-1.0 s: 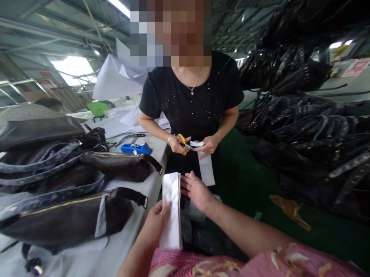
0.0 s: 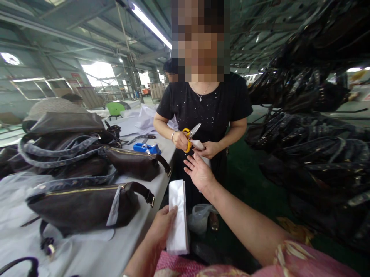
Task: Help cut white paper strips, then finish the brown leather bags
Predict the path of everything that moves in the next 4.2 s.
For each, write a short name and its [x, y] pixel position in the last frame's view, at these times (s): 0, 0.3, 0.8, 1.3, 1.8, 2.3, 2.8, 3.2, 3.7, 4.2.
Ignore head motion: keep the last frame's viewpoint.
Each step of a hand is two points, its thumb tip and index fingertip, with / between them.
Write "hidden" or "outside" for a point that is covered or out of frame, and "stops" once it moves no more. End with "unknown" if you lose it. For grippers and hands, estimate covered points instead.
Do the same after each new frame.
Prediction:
stack of white paper strips: [177, 216] [180, 217] [187, 209] [201, 218] [204, 180] [205, 178] [210, 190] [210, 192] stops
long folded white paper strip: [202, 152] [202, 152] [210, 170] [217, 181] [212, 190] [208, 192] hidden hidden hidden hidden
left hand: [180, 205]/[180, 210] [183, 206]/[183, 211] [190, 200]/[190, 206] [211, 200]/[209, 201] [213, 194]/[212, 195] [211, 188]/[212, 194] [216, 181]/[214, 190] [215, 186]/[212, 190] [216, 188]/[213, 192] [215, 188]/[212, 193]
right hand: [196, 153]/[192, 152] [201, 149]/[193, 153] [207, 172]/[206, 170] [208, 192]/[205, 193] [208, 203]/[206, 204] [207, 203]/[205, 205] [207, 202]/[205, 204] [211, 199]/[212, 212] [216, 174]/[206, 174] [212, 171]/[207, 170]

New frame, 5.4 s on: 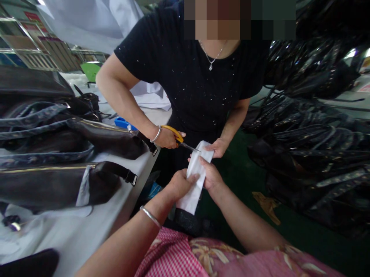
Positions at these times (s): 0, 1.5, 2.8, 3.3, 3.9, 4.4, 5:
right hand: [198, 157]/[195, 155] [193, 165]/[188, 165] [193, 161]/[189, 160] [198, 160]/[190, 160] [199, 159]/[194, 160] [201, 160]/[197, 160] [204, 161]/[200, 160]

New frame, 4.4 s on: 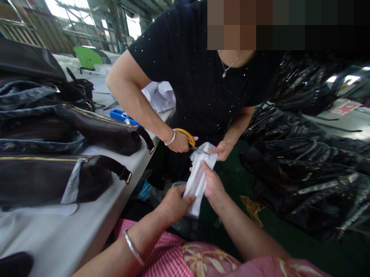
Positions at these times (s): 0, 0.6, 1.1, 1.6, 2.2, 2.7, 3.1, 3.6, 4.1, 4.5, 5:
left hand: [194, 197]/[194, 198] [195, 198]/[195, 200] [197, 195]/[196, 196] [196, 195]/[195, 198] [194, 193]/[191, 196] [193, 191]/[189, 194] [193, 192]/[188, 194] [194, 193]/[189, 195] [196, 192]/[190, 194] stops

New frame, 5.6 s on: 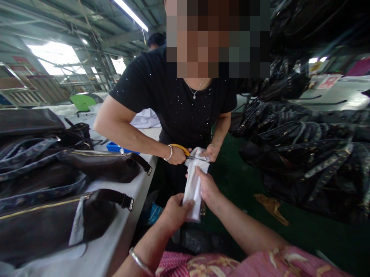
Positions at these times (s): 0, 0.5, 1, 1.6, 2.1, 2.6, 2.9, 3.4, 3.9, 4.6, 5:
stack of white paper strips: [194, 189] [194, 189] [194, 190] [192, 189] [190, 190] [190, 191] [190, 191] [189, 191] [184, 204] [170, 218] [163, 220]
left hand: [195, 202]/[192, 205] [195, 201]/[192, 205] [195, 201]/[192, 204] [193, 202]/[190, 205] [193, 202]/[189, 206] [190, 203]/[188, 207] [190, 203]/[188, 207] [190, 202]/[188, 206] [187, 215]/[185, 218] [174, 212]/[174, 214] [166, 210]/[168, 213]
right hand: [196, 167]/[192, 168] [196, 167]/[194, 168] [195, 166]/[192, 167] [194, 167]/[191, 167] [191, 167]/[189, 168] [191, 167]/[187, 170] [191, 168]/[188, 170] [191, 167]/[188, 169] [184, 178]/[183, 180] [166, 189]/[167, 191] [170, 183]/[169, 182]

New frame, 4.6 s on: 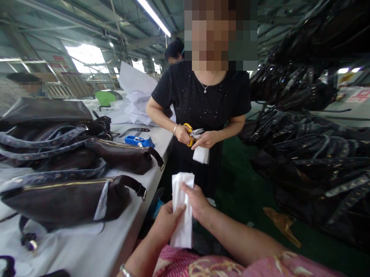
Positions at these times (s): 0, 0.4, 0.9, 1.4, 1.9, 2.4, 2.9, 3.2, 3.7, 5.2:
stack of white paper strips: [183, 210] [176, 211] [172, 208] [180, 204] [190, 195] [195, 192] [196, 190] [197, 188] [194, 193] [193, 199]
long folded white paper strip: [201, 151] [201, 151] [201, 151] [193, 165] [195, 182] hidden hidden hidden hidden hidden
left hand: [187, 204]/[185, 207] [179, 202]/[179, 206] [176, 199]/[175, 202] [186, 193]/[185, 196] [197, 187]/[195, 189] [199, 184]/[198, 189] [202, 185]/[198, 189] [200, 186]/[198, 189] [197, 190]/[195, 192] [197, 195]/[195, 197]
right hand: [181, 183]/[180, 185] [185, 177]/[183, 177] [189, 154]/[179, 157] [191, 166]/[192, 163] [195, 186]/[196, 185] [198, 188]/[198, 186] [198, 188]/[198, 186] [199, 187]/[199, 188] [198, 185]/[195, 190] [193, 177]/[191, 177]

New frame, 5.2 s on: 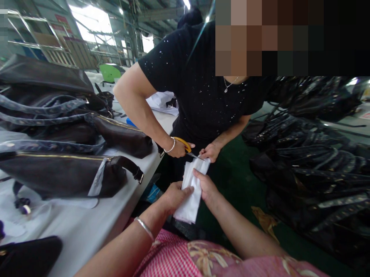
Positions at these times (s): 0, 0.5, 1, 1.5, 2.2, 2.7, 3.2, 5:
stack of white paper strips: [191, 191] [192, 191] [190, 193] [193, 192] [189, 196] [168, 202] hidden outside
left hand: [195, 188]/[193, 189] [197, 189]/[195, 190] [194, 192]/[193, 192] [197, 189]/[196, 190] [194, 192]/[191, 194] [170, 202]/[170, 202] unknown
right hand: [193, 169]/[191, 169] [195, 170]/[193, 170] [192, 172]/[190, 173] [195, 171]/[193, 171] [191, 174]/[189, 175] [180, 177]/[169, 180] [152, 226]/[148, 222] [142, 241]/[144, 238]

